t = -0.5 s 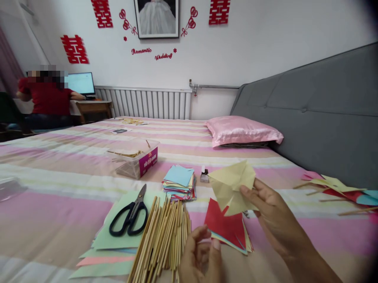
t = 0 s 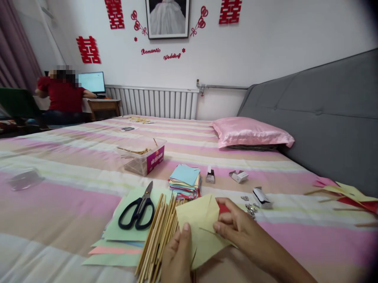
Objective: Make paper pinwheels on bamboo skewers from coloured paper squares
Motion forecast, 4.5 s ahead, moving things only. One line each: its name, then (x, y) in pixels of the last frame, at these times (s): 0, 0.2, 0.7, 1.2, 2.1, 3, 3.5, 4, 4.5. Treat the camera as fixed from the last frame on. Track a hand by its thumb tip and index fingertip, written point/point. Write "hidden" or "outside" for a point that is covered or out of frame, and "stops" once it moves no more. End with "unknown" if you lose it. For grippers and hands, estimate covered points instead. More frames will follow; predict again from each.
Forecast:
pale yellow paper square: (202, 229) (200, 233) (204, 237) (205, 236) (212, 240) (215, 242) (217, 242) (216, 244) (212, 242)
left hand: (195, 224)/(198, 218) (196, 224)/(198, 221) (196, 224)/(201, 223) (196, 225)/(203, 224) (207, 231)/(212, 227) (211, 236)/(219, 259) (214, 239)/(220, 249) (219, 247)/(215, 242) (213, 241)/(206, 223)
right hand: (214, 219)/(209, 198) (220, 220)/(212, 200) (225, 247)/(216, 227) (224, 244)/(218, 237) (221, 240)/(232, 242) (223, 239)/(232, 242) (222, 241)/(233, 245) (223, 243)/(226, 242) (219, 219)/(214, 194)

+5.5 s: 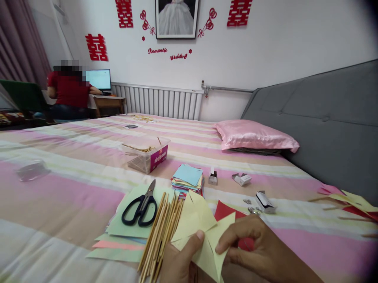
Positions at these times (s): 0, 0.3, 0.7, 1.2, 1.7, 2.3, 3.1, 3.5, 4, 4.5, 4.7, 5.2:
pale yellow paper square: (204, 233) (204, 231) (204, 231) (206, 231) (198, 228) (204, 230) (219, 249) (214, 245) (212, 245) (193, 230) stops
left hand: (204, 228)/(194, 208) (205, 229)/(191, 209) (208, 231)/(200, 220) (210, 229)/(206, 228) (200, 225)/(185, 210) (207, 231)/(196, 212) (218, 247)/(219, 249) (214, 242)/(213, 239) (210, 240)/(210, 236) (193, 223)/(189, 218) (189, 221)/(179, 207) (191, 222)/(191, 217)
right hand: (221, 254)/(215, 255) (211, 249)/(218, 254) (208, 230)/(217, 239) (209, 225)/(219, 238) (205, 232)/(221, 228) (210, 224)/(216, 195) (225, 248)/(212, 203) (220, 245)/(209, 208) (217, 219)/(212, 234) (227, 230)/(218, 214) (223, 263)/(203, 234) (202, 244)/(205, 249)

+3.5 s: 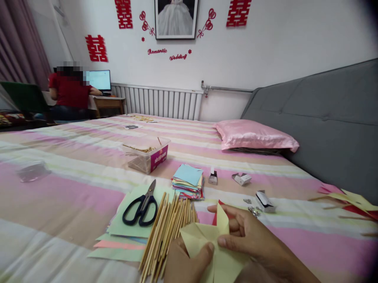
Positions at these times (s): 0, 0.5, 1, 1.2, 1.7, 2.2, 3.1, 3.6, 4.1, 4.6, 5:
pale yellow paper square: (214, 244) (212, 244) (194, 230) (192, 229) (194, 228) (197, 228) (200, 228) (198, 229) (204, 231) (214, 245) (216, 251)
left hand: (214, 241)/(213, 238) (211, 239)/(210, 236) (193, 222)/(189, 218) (189, 221)/(180, 207) (191, 221)/(191, 217) (200, 228)/(197, 227) (205, 229)/(200, 230) (200, 227)/(192, 217) (206, 230)/(203, 225) (205, 231)/(206, 241) (217, 250)/(214, 260)
right hand: (220, 244)/(209, 208) (217, 218)/(213, 233) (227, 229)/(218, 213) (223, 261)/(204, 233) (202, 242)/(205, 248) (201, 232)/(212, 239) (202, 231)/(214, 237) (203, 232)/(215, 229) (209, 225)/(212, 202) (219, 242)/(213, 209) (223, 256)/(211, 216)

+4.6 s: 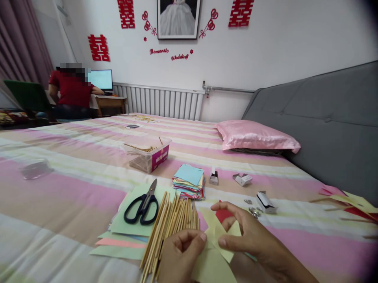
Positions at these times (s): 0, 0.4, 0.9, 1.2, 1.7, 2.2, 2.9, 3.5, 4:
pale yellow paper square: (216, 244) (217, 250) (212, 240) (213, 241) (212, 238) (198, 231) (188, 225) (194, 226) (196, 226)
left hand: (206, 230)/(207, 240) (218, 249)/(215, 259) (209, 235)/(209, 242) (209, 235)/(209, 242) (209, 235)/(208, 244) (199, 227)/(197, 233) (188, 220)/(188, 221) (196, 223)/(193, 224) (198, 225)/(196, 226)
right hand: (221, 241)/(214, 208) (224, 255)/(212, 215) (220, 240)/(211, 205) (218, 238)/(209, 210) (217, 227)/(213, 213) (224, 211)/(224, 200) (199, 249)/(193, 246) (198, 235)/(201, 244) (200, 229)/(205, 240)

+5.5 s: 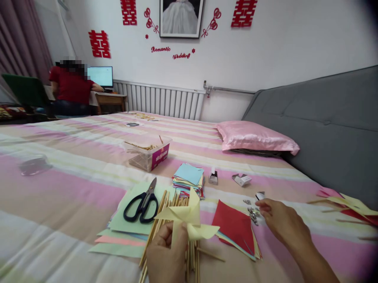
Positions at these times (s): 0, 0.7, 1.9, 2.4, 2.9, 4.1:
pale yellow paper square: (186, 222) (200, 230) stops
left hand: (185, 222)/(184, 223) (201, 228)/(199, 230) (202, 229)/(202, 234) stops
right hand: (264, 212)/(256, 206) (257, 215)/(251, 217) (248, 206)/(243, 206) (247, 206)/(241, 205) (244, 213)/(238, 214) (248, 211)/(240, 210)

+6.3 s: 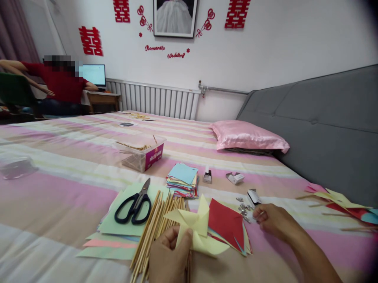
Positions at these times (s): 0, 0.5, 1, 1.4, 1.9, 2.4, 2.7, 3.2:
right hand: (267, 223)/(257, 218) (260, 220)/(256, 221) (209, 248)/(203, 253) (205, 239)/(201, 245) (205, 237)/(202, 243) (205, 237)/(203, 244) (206, 236)/(205, 244) (199, 231)/(213, 223)

